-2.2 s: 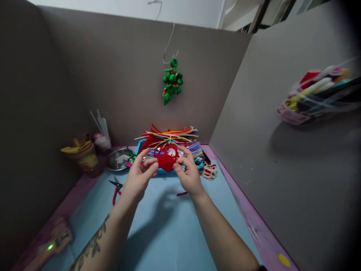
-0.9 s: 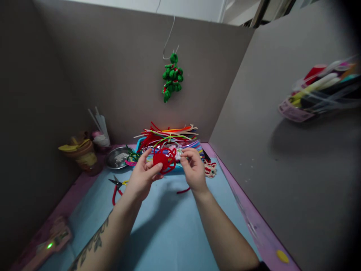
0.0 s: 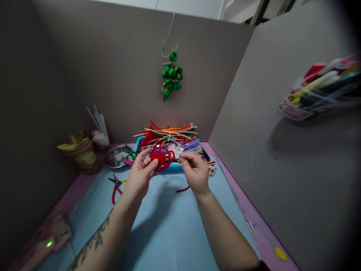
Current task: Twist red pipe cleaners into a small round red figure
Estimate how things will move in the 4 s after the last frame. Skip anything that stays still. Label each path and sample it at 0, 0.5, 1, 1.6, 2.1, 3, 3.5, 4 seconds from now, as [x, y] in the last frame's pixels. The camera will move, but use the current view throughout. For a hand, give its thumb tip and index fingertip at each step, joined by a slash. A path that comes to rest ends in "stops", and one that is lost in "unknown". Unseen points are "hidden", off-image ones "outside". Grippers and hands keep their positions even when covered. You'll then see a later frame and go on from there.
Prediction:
round red pipe cleaner figure: [160, 158] [163, 161] [160, 158] [162, 159] [155, 154] [162, 156] [149, 154] [162, 158]
left hand: [162, 159]/[152, 149] [162, 160]/[155, 151] [161, 159]/[152, 150] [162, 159]/[154, 149] [152, 154]/[147, 148] [160, 160]/[152, 153] [150, 155]/[142, 149] [161, 160]/[153, 154]
right hand: [181, 158]/[179, 157] [183, 156]/[178, 155] [183, 157]/[182, 156] [168, 163]/[173, 163] [168, 164]/[169, 164] [165, 165]/[166, 165] [164, 187]/[164, 191] [171, 165]/[167, 161]

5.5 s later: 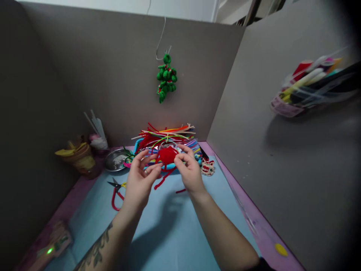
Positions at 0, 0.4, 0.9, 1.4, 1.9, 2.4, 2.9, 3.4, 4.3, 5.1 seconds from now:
round red pipe cleaner figure: [167, 156] [162, 156] [162, 158] [162, 157] [159, 158] [159, 159] [159, 157] [160, 158] [160, 160] [161, 163]
left hand: [162, 167]/[149, 153] [162, 167]/[150, 156] [163, 168]/[152, 157] [163, 166]/[152, 159] [163, 165]/[151, 154] [162, 164]/[151, 155] [161, 164]/[150, 155] [162, 165]/[151, 154] [163, 164]/[152, 153] [164, 164]/[158, 160]
right hand: [175, 158]/[174, 162] [171, 162]/[169, 165] [171, 162]/[169, 165] [171, 163]/[169, 164] [168, 164]/[166, 167] [170, 164]/[168, 165] [165, 166]/[165, 166] [166, 165]/[167, 168] [169, 169]/[166, 166] [171, 168]/[165, 165]

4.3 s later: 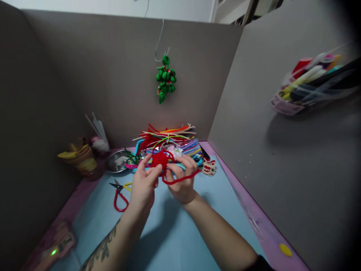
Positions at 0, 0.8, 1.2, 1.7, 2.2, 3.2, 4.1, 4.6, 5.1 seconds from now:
left hand: [164, 165]/[153, 154] [164, 165]/[159, 161] [163, 165]/[156, 160] [164, 165]/[155, 158] [164, 165]/[152, 155] [165, 167]/[149, 152] [158, 169]/[152, 156] [154, 159]/[157, 161] [153, 160]/[152, 160]
right hand: [169, 169]/[166, 166] [172, 169]/[166, 166] [168, 170]/[164, 165] [168, 170]/[167, 169] [170, 163]/[169, 168] [163, 166]/[164, 159] [168, 163]/[169, 161] [167, 165]/[169, 167] [167, 164]/[169, 168]

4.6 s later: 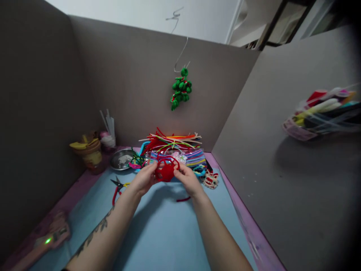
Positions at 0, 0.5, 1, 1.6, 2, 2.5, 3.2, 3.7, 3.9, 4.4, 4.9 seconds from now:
round red pipe cleaner figure: [166, 171] [166, 171] [171, 161] [167, 163] [167, 163] [166, 162] [168, 165] [166, 163] stops
left hand: [161, 162]/[163, 164] [159, 163]/[157, 162] [168, 167]/[158, 159] [167, 166]/[159, 160] [170, 168]/[161, 160] [170, 168]/[159, 159] [173, 170]/[162, 160] [169, 167]/[158, 159] [169, 167]/[159, 159] [167, 167]/[159, 163] [167, 167]/[157, 162]
right hand: [173, 170]/[174, 172] [173, 169]/[174, 173] [178, 164]/[177, 167] [174, 167]/[174, 168] [173, 168]/[172, 170] [172, 169]/[172, 171] [177, 168]/[176, 170] [174, 168]/[172, 169] [173, 170]/[172, 168] [172, 171]/[169, 171] [171, 173]/[169, 172]

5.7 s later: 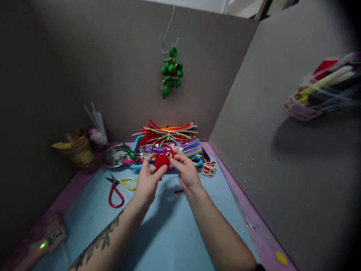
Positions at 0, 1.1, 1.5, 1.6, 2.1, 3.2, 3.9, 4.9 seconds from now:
round red pipe cleaner figure: [162, 160] [159, 157] [160, 158] [160, 158] [163, 160] [166, 191] stops
left hand: [168, 165]/[156, 154] [158, 159]/[152, 154] [162, 162]/[153, 154] [163, 163]/[154, 153] [164, 163]/[158, 153] [171, 202]/[170, 202] [170, 203]/[169, 206] [167, 200]/[164, 205]
right hand: [170, 158]/[171, 161] [170, 160]/[169, 161] [169, 161]/[167, 164] [169, 161]/[168, 164] [168, 161]/[170, 164] [172, 196]/[174, 200] [172, 197]/[174, 201] [171, 200]/[171, 204]

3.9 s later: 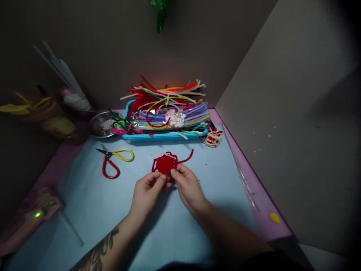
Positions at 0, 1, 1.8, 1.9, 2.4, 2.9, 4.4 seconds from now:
round red pipe cleaner figure: [165, 164] [164, 165] [165, 165] [165, 166] [164, 168] [161, 170] [163, 172]
left hand: [168, 176]/[167, 178] [164, 173]/[162, 177] [164, 175]/[154, 176] [162, 174]/[149, 173] [164, 175]/[153, 157] [170, 179]/[156, 161] [171, 181]/[158, 164]
right hand: [170, 170]/[173, 174] [169, 173]/[169, 177] [171, 172]/[174, 178] [171, 172]/[173, 178] [171, 172]/[172, 176] [169, 174]/[172, 178] [179, 171]/[176, 171]

